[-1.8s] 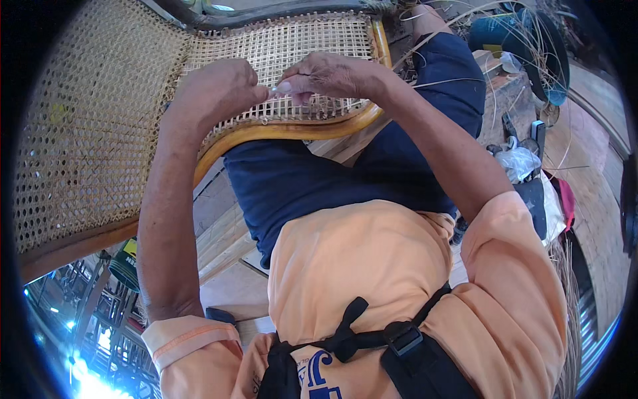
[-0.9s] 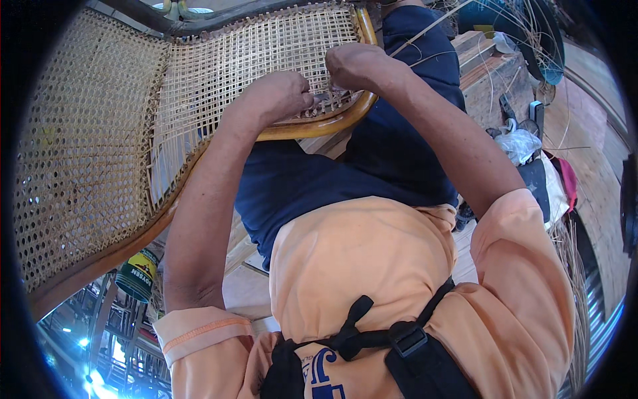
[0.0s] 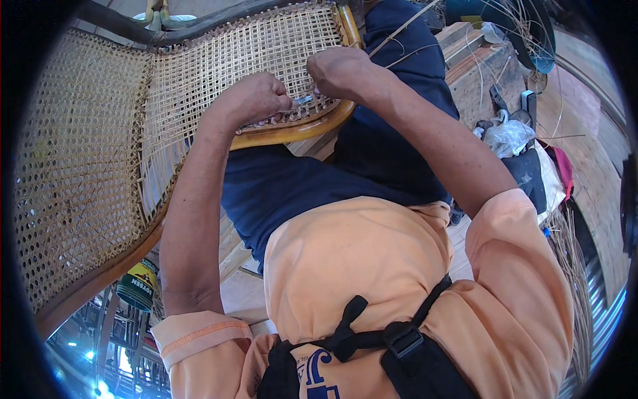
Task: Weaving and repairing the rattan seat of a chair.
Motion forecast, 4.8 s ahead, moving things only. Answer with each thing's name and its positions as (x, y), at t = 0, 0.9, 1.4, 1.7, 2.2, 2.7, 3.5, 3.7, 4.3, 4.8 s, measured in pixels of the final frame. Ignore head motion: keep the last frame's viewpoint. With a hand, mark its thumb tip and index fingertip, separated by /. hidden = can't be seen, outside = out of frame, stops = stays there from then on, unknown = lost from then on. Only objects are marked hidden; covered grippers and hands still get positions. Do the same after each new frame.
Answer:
small knife with dark handle: (298, 102) (304, 103) (303, 103) (303, 103) (183, 118) (231, 95) (292, 103) stops
left hand: (289, 106)/(278, 110) (300, 102)/(285, 101) (298, 103)/(284, 101) (297, 101)/(285, 102) (271, 106)/(244, 108) (234, 98)/(215, 107) (278, 104)/(272, 105) (282, 104)/(274, 104) (284, 104)/(274, 106) (285, 103)/(278, 99)
right hand: (320, 81)/(321, 76) (328, 88)/(326, 83) (327, 90)/(326, 85) (329, 89)/(327, 87) (324, 81)/(316, 75) (280, 82)/(285, 82) (317, 85)/(318, 79) (320, 81)/(320, 79) (317, 91)/(320, 84) (314, 86)/(321, 85)

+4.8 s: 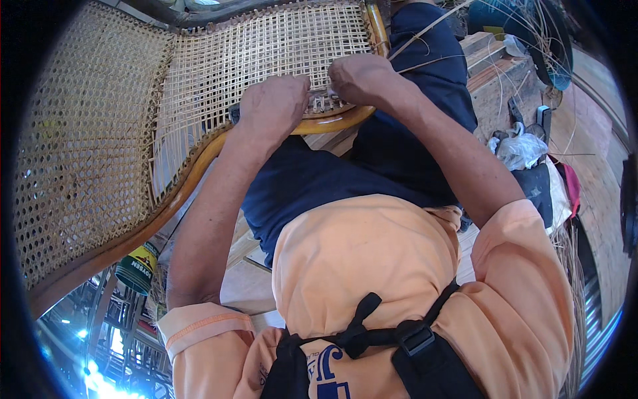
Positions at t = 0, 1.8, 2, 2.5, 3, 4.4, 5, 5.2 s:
small knife with dark handle: (313, 95) (215, 123) (219, 122) (297, 79) (296, 84) hidden hidden hidden
thin rattan strand: (434, 61) (436, 54) (433, 55) (437, 57) (433, 57) (425, 72) (421, 77) (427, 79)
left hand: (309, 95)/(301, 91) (307, 101)/(275, 105) (307, 101)/(278, 105) (289, 90)/(275, 88) (301, 100)/(288, 96) (271, 143)/(252, 126) (266, 145)/(251, 136) (267, 143)/(252, 133)
right hand: (339, 81)/(345, 81) (329, 82)/(324, 82) (330, 83)/(328, 82) (322, 84)/(325, 82) (326, 86)/(330, 79) (286, 100)/(283, 99) (185, 134)/(185, 130) (190, 128)/(185, 127)

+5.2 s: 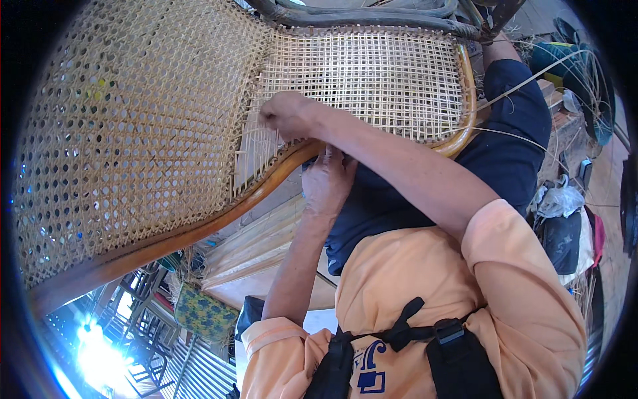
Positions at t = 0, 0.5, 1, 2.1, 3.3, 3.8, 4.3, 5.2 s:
small knife with dark handle: hidden hidden (461, 142) (456, 151) (532, 135) (441, 134) (421, 127) (411, 114)
thin rattan strand: (503, 133) (533, 145) (516, 136) (503, 135) (498, 130) (503, 127) stops
left hand: (348, 158)/(336, 146) (386, 126)/(378, 119) (420, 125)/(405, 127) (399, 124)/(397, 122) (413, 179)/(416, 164) (352, 124)/(343, 120) (277, 108)/(274, 105) (229, 134)/(226, 137)
right hand: (272, 129)/(266, 127) (458, 110)/(458, 101) (459, 158)/(460, 141) (465, 167)/(468, 157) (531, 145)/(533, 137) (445, 147)/(451, 137) (419, 141)/(429, 139) (408, 127)/(416, 123)

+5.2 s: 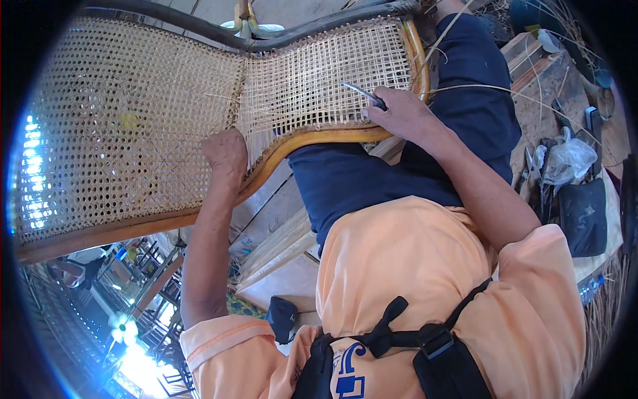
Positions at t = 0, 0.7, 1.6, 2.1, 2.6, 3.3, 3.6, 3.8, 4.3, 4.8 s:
small knife with dark handle: (371, 98) (364, 84) (303, 184) (390, 82) (374, 92) (354, 105) (290, 107) (356, 112) stops
thin rattan strand: (474, 86) (474, 86) (474, 86) (463, 90) (501, 94) (494, 99) (497, 101) stops
left hand: (232, 140)/(232, 143) outside/(245, 17) (289, 161)/(309, 158) (381, 88)/(375, 108) (355, 88)/(358, 98) (345, 110)/(339, 106) (346, 109)/(341, 108) (346, 110)/(339, 110) (348, 113)/(342, 114) (343, 111)/(339, 112)
right hand: (367, 110)/(381, 106) (369, 97)/(376, 103) (317, 118)/(315, 113) outside (334, 78)/(342, 73) (374, 101)/(380, 99) (372, 97)/(376, 97) (375, 101)/(381, 100) (382, 104)/(389, 101) (374, 109)/(380, 108)

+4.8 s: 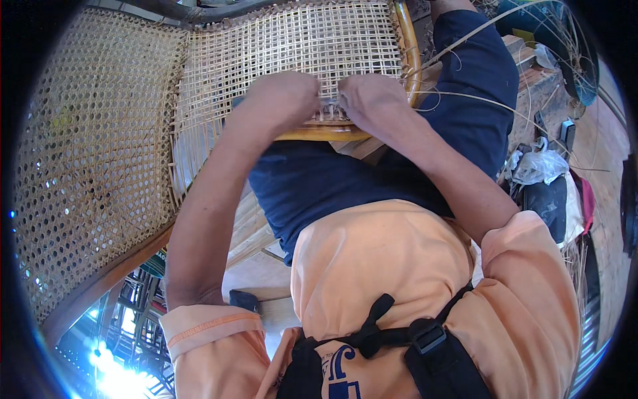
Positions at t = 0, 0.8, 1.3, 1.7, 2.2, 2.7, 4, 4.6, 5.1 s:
small knife with dark handle: (325, 102) (314, 108) (317, 109) (226, 123) (303, 108) (295, 94) hidden (311, 107) (311, 104)
thin rattan strand: (474, 97) (468, 99) (467, 96) (465, 97) (458, 94) (458, 93) (459, 90) (465, 95) (467, 96)
left hand: (310, 101)/(302, 101) (303, 109)/(294, 111) (315, 110)/(299, 112) (326, 112)/(290, 117) (302, 104)/(284, 109) (293, 103)/(279, 103) (262, 106)/(251, 108) (301, 106)/(289, 105) (301, 104)/(289, 103)
right hand: (345, 98)/(350, 96) (351, 96)/(355, 95) (349, 95)/(349, 93) (347, 99)/(349, 96) (339, 97)/(345, 97) (344, 97)/(348, 96) (312, 94)/(320, 92) (332, 93)/(338, 88) (329, 93)/(336, 86)

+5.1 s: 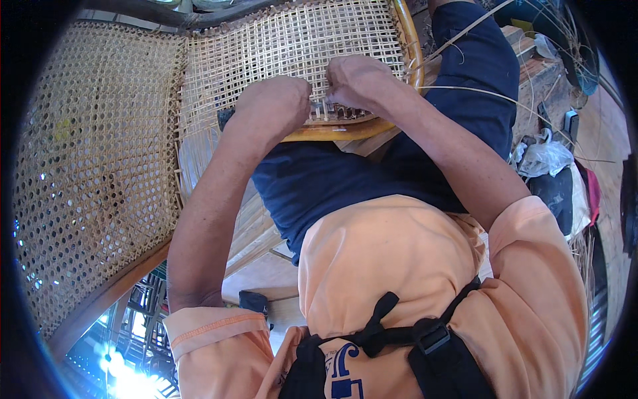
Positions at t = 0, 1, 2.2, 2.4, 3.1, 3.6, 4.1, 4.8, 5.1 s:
small knife with dark handle: (314, 104) (316, 105) (302, 109) (304, 106) (304, 106) (305, 108) (305, 106) (291, 92) (308, 94)
left hand: (304, 104)/(292, 103) (309, 106)/(300, 101) (295, 108)/(286, 112) (296, 107)/(288, 106) (296, 108)/(292, 108) (294, 111)/(290, 109) (296, 108)/(290, 106) (288, 105)/(277, 97) (301, 108)/(291, 103)

